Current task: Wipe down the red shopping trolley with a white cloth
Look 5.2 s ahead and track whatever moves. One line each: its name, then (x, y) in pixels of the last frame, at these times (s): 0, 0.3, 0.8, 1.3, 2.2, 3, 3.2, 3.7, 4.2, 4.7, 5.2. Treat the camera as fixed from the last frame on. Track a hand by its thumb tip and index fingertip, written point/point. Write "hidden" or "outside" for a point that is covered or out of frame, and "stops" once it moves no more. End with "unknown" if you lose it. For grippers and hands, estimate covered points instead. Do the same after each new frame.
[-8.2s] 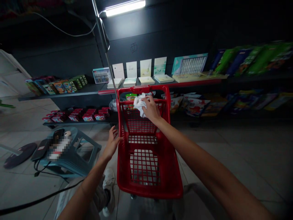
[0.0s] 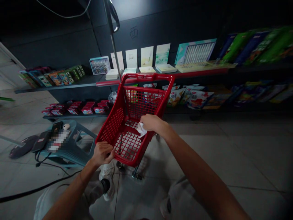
red shopping trolley: (134, 121) (130, 120) (130, 119) (139, 117) (165, 113) (161, 110) (159, 110) (156, 110) (153, 113) (155, 112) (155, 111)
white cloth: (142, 129) (150, 107) (145, 112) (151, 112) (190, 103) (161, 113) (162, 112) (158, 113) (157, 114) (187, 112) (148, 127)
left hand: (114, 149)/(108, 156) (103, 144)/(103, 150) (124, 152)/(122, 153) (124, 143)/(118, 148) (137, 130)/(133, 132) (137, 129)/(134, 128) (121, 128)/(121, 123) (70, 143)/(73, 141) (141, 130)/(138, 132) (139, 128)/(133, 132) (137, 123)/(134, 128)
right hand: (144, 125)/(142, 126) (156, 109)/(150, 109) (138, 121)/(142, 117) (147, 117)/(148, 116) (186, 109)/(181, 106) (160, 117)/(156, 116) (160, 116)/(157, 113) (155, 117)/(152, 114) (158, 119)/(153, 116) (182, 114)/(185, 111) (141, 131)/(139, 127)

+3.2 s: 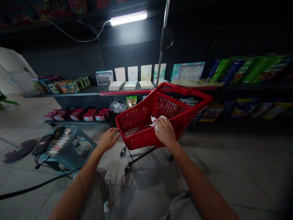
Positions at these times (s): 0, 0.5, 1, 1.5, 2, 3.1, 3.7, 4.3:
white cloth: (157, 122) (154, 122) (153, 123) (180, 123) (145, 134) (156, 134) (141, 137) (148, 135)
left hand: (120, 134)/(120, 130) (73, 145)/(75, 144) (138, 137)/(135, 139) (136, 135)/(131, 139) (135, 131)/(132, 135) (135, 130)/(131, 135) stops
right hand: (155, 125)/(153, 122) (151, 125)/(149, 123) (153, 128)/(149, 125) (175, 124)/(178, 122) (138, 138)/(137, 134) (153, 133)/(157, 131) (133, 141)/(142, 135) (153, 135)/(150, 129)

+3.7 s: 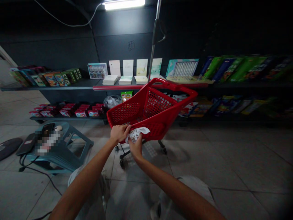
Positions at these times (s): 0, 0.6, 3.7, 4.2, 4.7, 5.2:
white cloth: (137, 133) (144, 131) (177, 121) (150, 119) (171, 112) (168, 114)
left hand: (131, 126)/(127, 132) (129, 126)/(126, 131) (130, 127)/(126, 133) (129, 129)/(124, 134) (127, 130)/(121, 135) (118, 127)/(114, 131)
right hand: (129, 138)/(138, 131) (149, 130)/(146, 125) (177, 121)/(181, 116) (150, 123)/(146, 120) (171, 109)/(170, 107) (170, 108)/(170, 108)

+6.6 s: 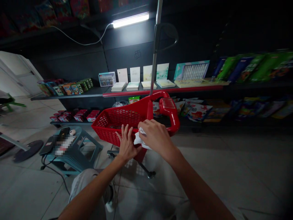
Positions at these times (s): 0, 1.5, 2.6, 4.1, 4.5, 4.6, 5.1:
white cloth: (141, 138) hidden (127, 134) (155, 110) (134, 120) (145, 115) (163, 113)
left hand: (143, 144)/(132, 127) (112, 127)/(115, 129) (115, 139)/(120, 137) (106, 128)/(112, 131) unknown

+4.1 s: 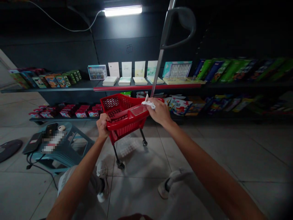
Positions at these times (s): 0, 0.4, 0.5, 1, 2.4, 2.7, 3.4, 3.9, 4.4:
white cloth: (148, 103) (130, 112) (140, 107) (155, 106) hidden (148, 73) (133, 85) (121, 108) (117, 112)
right hand: (149, 105)/(147, 101) (133, 119)/(126, 114) (142, 112)/(137, 106) (154, 108)/(152, 105) unknown

